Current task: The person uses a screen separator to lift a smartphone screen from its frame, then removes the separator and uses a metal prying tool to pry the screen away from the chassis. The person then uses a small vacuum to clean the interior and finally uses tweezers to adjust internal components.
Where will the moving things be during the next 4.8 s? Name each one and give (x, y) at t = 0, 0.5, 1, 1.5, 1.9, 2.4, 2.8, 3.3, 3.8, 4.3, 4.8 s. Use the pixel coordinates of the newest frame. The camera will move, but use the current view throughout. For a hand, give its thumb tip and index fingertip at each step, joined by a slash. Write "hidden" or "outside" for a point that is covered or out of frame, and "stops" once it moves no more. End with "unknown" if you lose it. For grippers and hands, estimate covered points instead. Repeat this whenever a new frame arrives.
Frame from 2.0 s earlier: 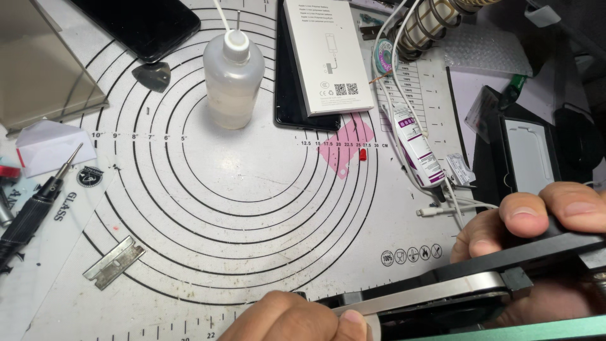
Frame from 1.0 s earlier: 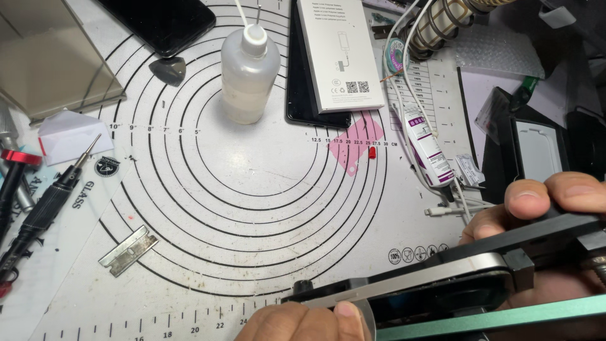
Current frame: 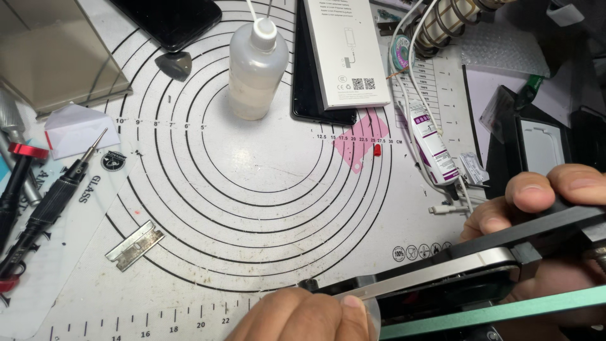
green and black screen separator clamp: (464, 296) (454, 297) (460, 300) (461, 302) (451, 292) (449, 284) (450, 285) (412, 237) (378, 227) (386, 213) (371, 232)
silver-framed smartphone: (417, 288) (412, 284) (423, 287) (424, 288) (409, 281) (413, 271) (414, 270) (362, 225) (322, 221) (340, 200) (325, 218)
thin metal prying pick: (371, 314) (351, 309) (351, 310) (349, 312) (349, 310) (335, 301) (333, 299) (291, 253) (247, 250) (268, 242) (246, 245)
left hand: (358, 302)/(356, 299) (339, 299)/(338, 296) (356, 309)/(335, 308) (354, 327)/(340, 317) (336, 305)/(330, 304) (327, 300)/(319, 299) (330, 311)/(319, 304) (279, 285)/(280, 268) (241, 265)/(241, 254) (246, 273)/(254, 245) (239, 261)/(242, 245)
right hand: (573, 279)/(586, 261) (577, 242)/(562, 210) (560, 234)/(569, 211) (561, 242)/(569, 224) (571, 248)/(561, 191) (567, 213)/(531, 194) (550, 193)/(514, 189) (580, 158)/(546, 180) (525, 142)/(501, 169) (517, 149)/(490, 169) (524, 162)/(495, 180)

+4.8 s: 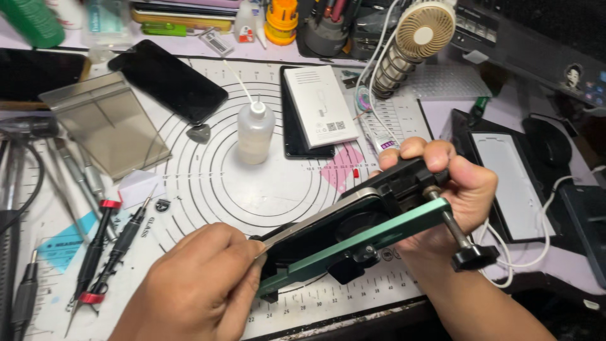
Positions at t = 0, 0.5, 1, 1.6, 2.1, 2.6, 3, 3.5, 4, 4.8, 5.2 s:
green and black screen separator clamp: (360, 235) (350, 219) (337, 219) (355, 204) (352, 206) (353, 205) (357, 201) (368, 200) (361, 203) (349, 209) (348, 209)
silver-framed smartphone: (322, 229) (310, 217) (315, 239) (344, 239) (352, 237) (357, 236) (364, 234) (372, 229) (368, 233) (361, 239) (349, 244)
thin metal prying pick: (262, 254) hidden hidden hidden hidden hidden hidden hidden hidden hidden (321, 248)
left hand: (259, 268)/(259, 254) (241, 249)/(241, 234) (229, 254)/(234, 243) (308, 259)/(309, 255) (326, 252)/(323, 255) (331, 250)/(325, 260) (333, 244)/(326, 256) (310, 268)/(322, 261) (303, 278)/(316, 269) (316, 288)/(307, 275) (324, 262)/(318, 261)
right hand: (459, 161)/(438, 177) (456, 148)/(431, 162) (426, 251)/(427, 165) (428, 202)/(407, 174) (429, 204)/(400, 180) (429, 205)/(401, 181) (428, 202)/(403, 179) (424, 205)/(406, 179) (420, 205)/(403, 181) stops

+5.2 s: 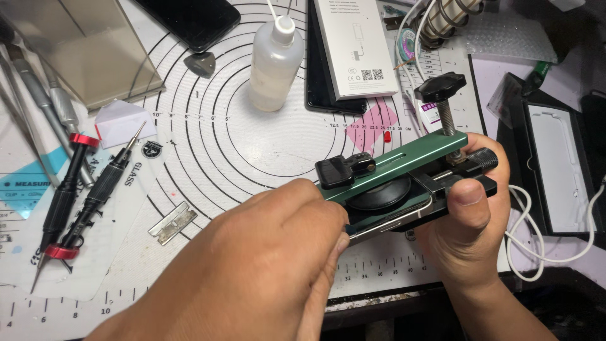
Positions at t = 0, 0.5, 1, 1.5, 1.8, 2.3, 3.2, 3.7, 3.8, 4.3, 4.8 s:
silver-framed smartphone: (369, 220) (354, 227) (355, 226) (356, 227) (354, 227) (357, 228) (351, 236) (351, 230) (350, 231) (354, 232) (356, 234)
thin metal prying pick: (347, 229) (325, 242) (324, 243) (323, 244) (313, 244) (308, 248) (299, 257) (299, 255) (299, 255) (299, 253) (309, 256)
left hand: (350, 247)/(341, 244) (313, 261)/(303, 272) (304, 282)/(301, 263) (323, 262)/(316, 257) (284, 272)/(274, 286) (282, 294)/(279, 288) (284, 283)/(267, 296) (288, 280)/(273, 281) (292, 285)/(275, 287) (299, 272)/(284, 292) (269, 291)/(260, 304)
right hand: (472, 186)/(444, 153) (469, 184)/(440, 152) (470, 185)/(441, 155) (470, 185)/(443, 158) (467, 184)/(437, 162) (466, 185)/(427, 168) (463, 192)/(418, 190) (460, 186)/(420, 174) (461, 188)/(415, 177) (460, 188)/(417, 191) (457, 189)/(417, 192)

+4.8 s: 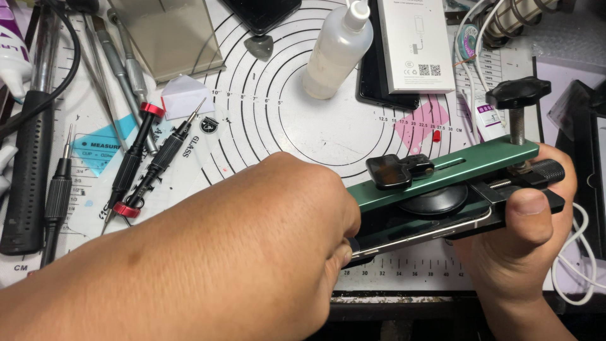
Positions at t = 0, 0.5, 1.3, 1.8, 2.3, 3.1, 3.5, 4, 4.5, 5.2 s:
green and black screen separator clamp: (421, 185) (415, 184) (408, 186) (396, 191) (384, 206) (398, 245) (415, 167) (391, 242) (437, 253) (456, 261)
silver-framed smartphone: (398, 230) (400, 226) (392, 228) (371, 228) (353, 234) (344, 274) (382, 209) (356, 254) (409, 272) (350, 243)
thin metal prying pick: (353, 244) hidden hidden hidden (217, 232) (195, 233) (183, 233) (199, 223) (217, 212) (217, 212)
left hand: (311, 273)/(301, 284) (337, 289)/(304, 284) (324, 284)/(293, 288) (305, 280)/(307, 257) (203, 226)/(208, 217) (254, 261)/(245, 243) (183, 236)/(180, 211) (238, 240)/(235, 196) (393, 292)/(407, 247) (396, 281)/(441, 208)
right hand: (524, 194)/(466, 196) (522, 195)/(467, 197) (521, 192)/(468, 185) (509, 198)/(492, 161) (503, 238)/(489, 165) outside/(553, 208) (554, 191)/(530, 106) (449, 302)/(477, 219) (435, 303)/(474, 216) (543, 312)/(514, 274)

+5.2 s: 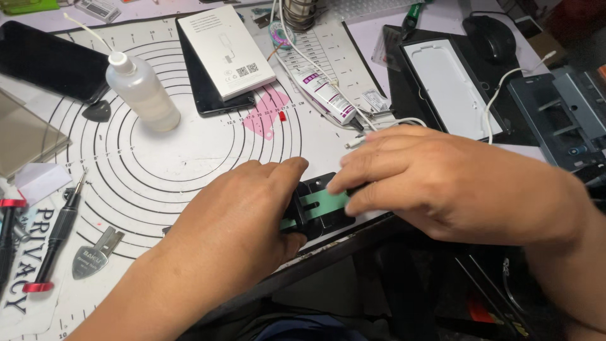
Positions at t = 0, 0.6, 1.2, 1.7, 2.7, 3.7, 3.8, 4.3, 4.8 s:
green and black screen separator clamp: (312, 207) (317, 209) (269, 227) (266, 228) hidden (296, 184) (300, 187) (272, 187) (370, 75)
silver-framed smartphone: (298, 225) (298, 225) (298, 225) (298, 225) (262, 221) (504, 138) (547, 157) (583, 207) (569, 220)
left hand: (291, 246)/(299, 170) (293, 245)/(296, 201) (34, 275)/(76, 253) (80, 243)/(116, 276) unknown
right hand: (373, 213)/(330, 195) (370, 227)/(346, 168) (356, 208)/(352, 188) (354, 203)/(346, 195) (316, 252)/(269, 162) (589, 150)/(582, 36) outside outside outside

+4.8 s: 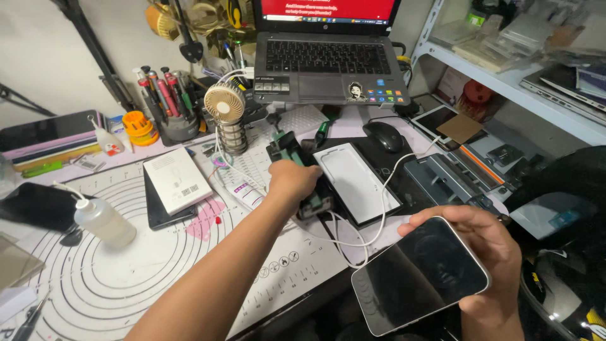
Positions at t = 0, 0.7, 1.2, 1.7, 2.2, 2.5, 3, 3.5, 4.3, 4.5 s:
green and black screen separator clamp: (298, 175) (294, 164) stops
silver-framed smartphone: (419, 276) (215, 285) (146, 258) (162, 281) (158, 298) (159, 298) (163, 297) (164, 298) (150, 268) (159, 263)
left hand: (317, 169)/(283, 176) (144, 249)/(239, 258) (149, 292)/(145, 233) (163, 321)/(161, 251) (157, 336)/(147, 256) (162, 338)/(151, 259) (159, 328)/(157, 257) (159, 318)/(156, 260) (172, 286)/(117, 252) (174, 272)/(93, 260)
right hand: (458, 292)/(446, 209) (252, 249)/(183, 200) (153, 257)/(145, 200) (155, 310)/(145, 239) (136, 325)/(136, 249) (135, 326)/(138, 246) (132, 322)/(137, 247) (135, 323)/(138, 250) (177, 260)/(161, 212) (195, 259)/(193, 232)

